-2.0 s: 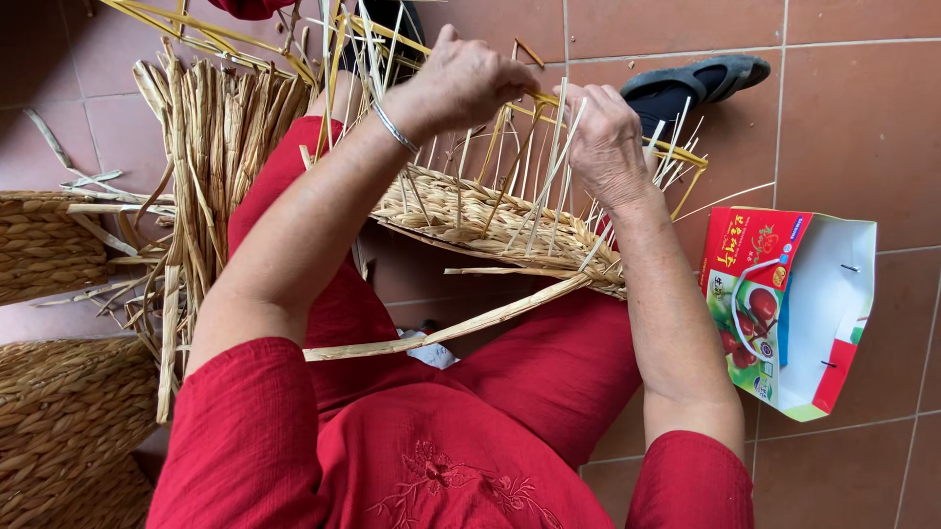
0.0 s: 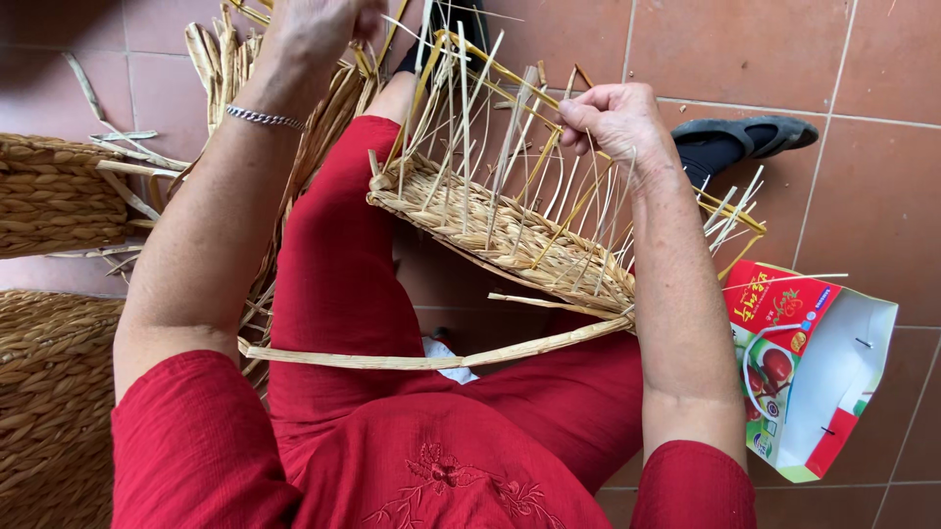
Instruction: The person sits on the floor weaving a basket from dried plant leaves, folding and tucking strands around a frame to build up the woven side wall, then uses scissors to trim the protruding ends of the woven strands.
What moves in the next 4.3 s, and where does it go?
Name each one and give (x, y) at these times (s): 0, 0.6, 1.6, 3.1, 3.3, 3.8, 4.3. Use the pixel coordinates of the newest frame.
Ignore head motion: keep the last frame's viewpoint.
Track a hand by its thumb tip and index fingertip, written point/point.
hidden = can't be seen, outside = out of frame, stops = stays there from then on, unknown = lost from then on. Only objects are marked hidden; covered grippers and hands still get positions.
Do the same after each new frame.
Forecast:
partly woven basket on yellow frame: (515, 220) (509, 223) (516, 229) (531, 259) (547, 259) (552, 256) (544, 255)
long dried weaving strand: hidden hidden hidden (447, 240) (459, 287) (470, 272) (494, 278)
right hand: (563, 106)/(563, 117) (564, 106)/(564, 117) (575, 102)/(580, 105) unknown

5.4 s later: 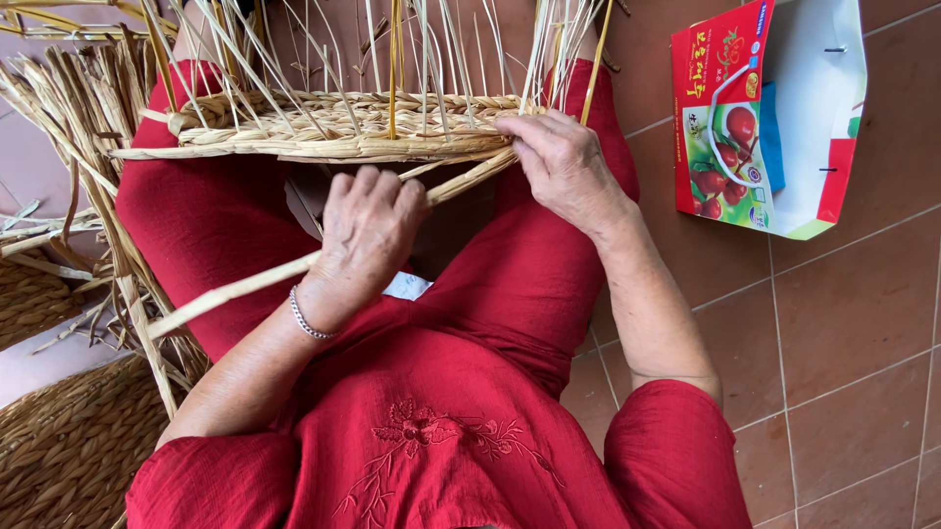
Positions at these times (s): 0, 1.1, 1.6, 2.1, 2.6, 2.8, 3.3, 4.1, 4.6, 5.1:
long dried weaving strand: (316, 262) (258, 130) (274, 121) (279, 110) (260, 177) (246, 143) (282, 129) (380, 33) (312, 60) (269, 102)
long dried weaving strand: (309, 150) (289, 160) (301, 208) (288, 182) (288, 182) (288, 182) (297, 172) (281, 123) (268, 177) (267, 210)
left hand: (424, 210)/(412, 199) (467, 128)/(458, 121) (460, 159)/(479, 160) (411, 143)/(410, 108) (405, 158)/(387, 154) (408, 188)/(399, 142) (402, 183)/(401, 162) (438, 180)/(458, 151) (429, 97)/(431, 109) (417, 174)/(414, 112)
right hand: (519, 141)/(504, 122) (508, 143)/(504, 126) (495, 131)/(491, 114) (478, 135)/(489, 134) (479, 107)/(496, 120) (479, 104)/(484, 85) (490, 154)/(474, 124) (477, 133)/(477, 120) (480, 136)/(476, 126) (457, 144)/(459, 137)

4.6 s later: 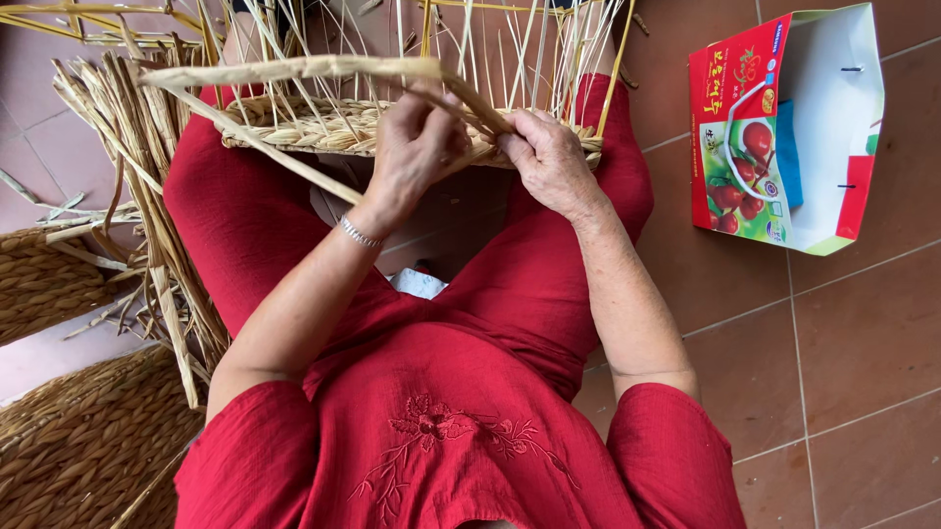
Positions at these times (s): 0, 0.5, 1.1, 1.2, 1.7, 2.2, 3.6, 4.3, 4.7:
long dried weaving strand: (346, 66) (302, 103) (298, 173) (277, 177) (298, 162) (311, 57) (263, 206) (276, 134) (240, 152)
long dried weaving strand: (301, 169) (298, 199) (298, 199) (298, 199) (317, 182) (289, 172) (443, 170) (360, 217) (234, 207)
left hand: (453, 101)/(455, 113) (439, 174)/(440, 113) (422, 176)/(423, 138) (436, 193)/(427, 145) (411, 186)/(422, 164) (437, 154)/(444, 124) (425, 163)/(417, 137) (409, 204)/(394, 192) (354, 141)/(358, 127)
right hand: (501, 140)/(497, 130) (478, 146)/(480, 139) (472, 123)/(486, 133) (470, 122)/(485, 119) (458, 143)/(457, 128) (470, 137)/(468, 123) (456, 125)/(464, 129) (437, 113)/(430, 120) (428, 148)/(429, 129)

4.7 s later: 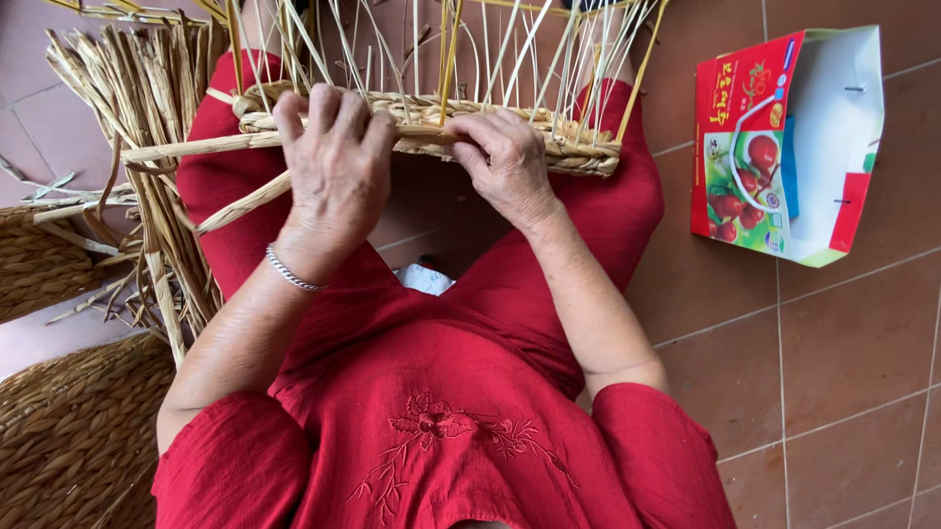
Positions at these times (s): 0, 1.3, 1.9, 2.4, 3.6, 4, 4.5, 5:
partly woven basket on yellow frame: (426, 115) (427, 112) (439, 113) (447, 86) (476, 84) stops
long dried weaving strand: (265, 140) (383, 65) (250, 113) (287, 135) (381, 185) (287, 75) (276, 41) (308, 105)
long dried weaving strand: (257, 197) (399, 185) (378, 192) (378, 192) (378, 192) (326, 113) (311, 211) (353, 203)
left hand: (381, 134)/(387, 121) (393, 141)/(389, 131) (282, 109)/(291, 110) (236, 91)/(252, 75) (365, 202)/(373, 183) (428, 149)/(437, 111) (460, 84)/(442, 81) (455, 152)/(452, 124)
right hand: (452, 145)/(455, 126) (457, 121)/(459, 96) (617, 139)/(623, 134) (635, 62)/(651, 54) (503, 120)/(473, 75) (478, 98)/(472, 83) (485, 93)/(475, 81) (461, 95)/(456, 91)

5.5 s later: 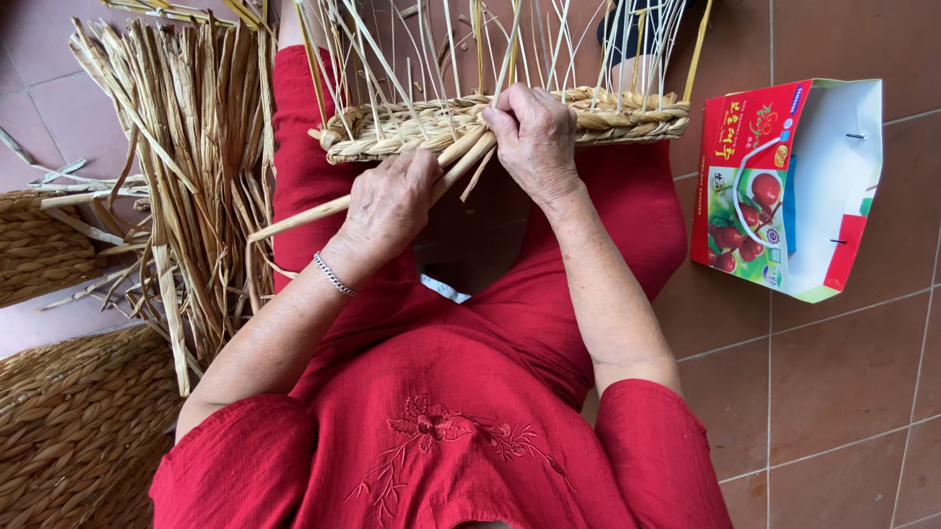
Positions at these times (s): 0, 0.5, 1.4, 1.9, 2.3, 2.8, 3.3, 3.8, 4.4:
partly woven basket on yellow frame: (500, 106) (502, 103) (501, 106) (500, 107) (497, 107) (500, 108) (502, 106) (518, 93) (522, 91)
long dried weaving strand: (338, 204) (305, 194) (351, 47) (379, 44) (377, 76) (377, 156) (365, 181) (384, 128) (345, 135)
long dried weaving strand: (448, 176) (448, 176) (310, 206) (411, 169) (411, 169) (411, 169) (411, 169) (358, 212) (337, 243)
left hand: (447, 179)/(429, 170) (413, 163)/(401, 153) (432, 163)/(441, 137) (419, 96)/(425, 106) (382, 123)/(386, 71) (391, 164)/(390, 156) (412, 207)/(402, 165) (338, 128)/(321, 134) (165, 152)/(156, 145)
right hand: (488, 108)/(504, 115) (488, 99)/(502, 85) (471, 126)/(475, 109) (471, 115)/(475, 104) (459, 126)/(464, 123) (462, 109)/(477, 111) (461, 104)/(476, 109) (472, 102)/(485, 105) (476, 107)/(490, 107)

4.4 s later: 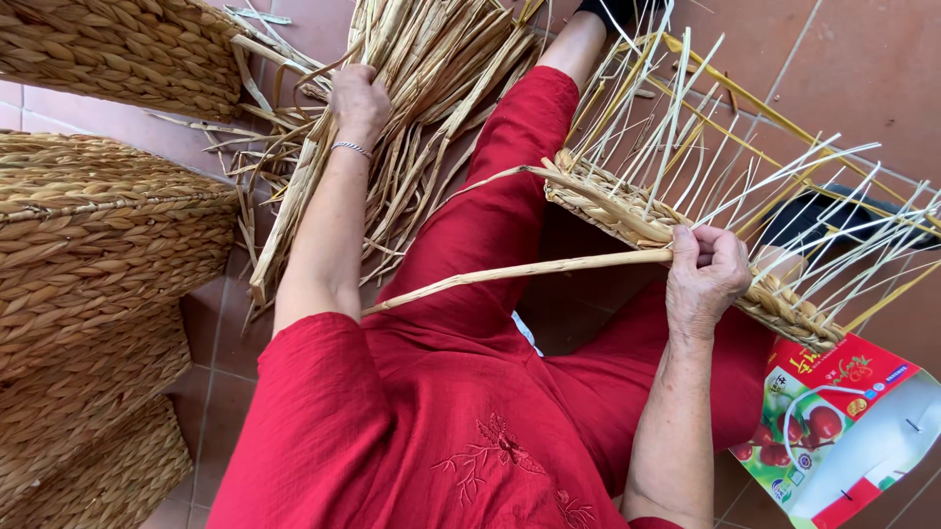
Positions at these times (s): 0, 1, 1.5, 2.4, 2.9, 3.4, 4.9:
long dried weaving strand: (515, 270) (484, 285) stops
small bunch of dried leaf strands: hidden (382, 140) (91, 104) hidden hidden hidden (573, 212)
left hand: (384, 75)/(380, 63) (403, 128)/(414, 122) (123, 97)/(122, 81) (398, 161)/(388, 156) (395, 56)/(383, 56) (459, 50)/(458, 49) (742, 263)/(749, 237)
right hand: (681, 228)/(694, 237) (605, 236)/(609, 222) (538, 224)/(534, 209) (485, 209)/(480, 196) (503, 214)/(498, 202) (496, 207)/(489, 196) (801, 262)/(851, 232)

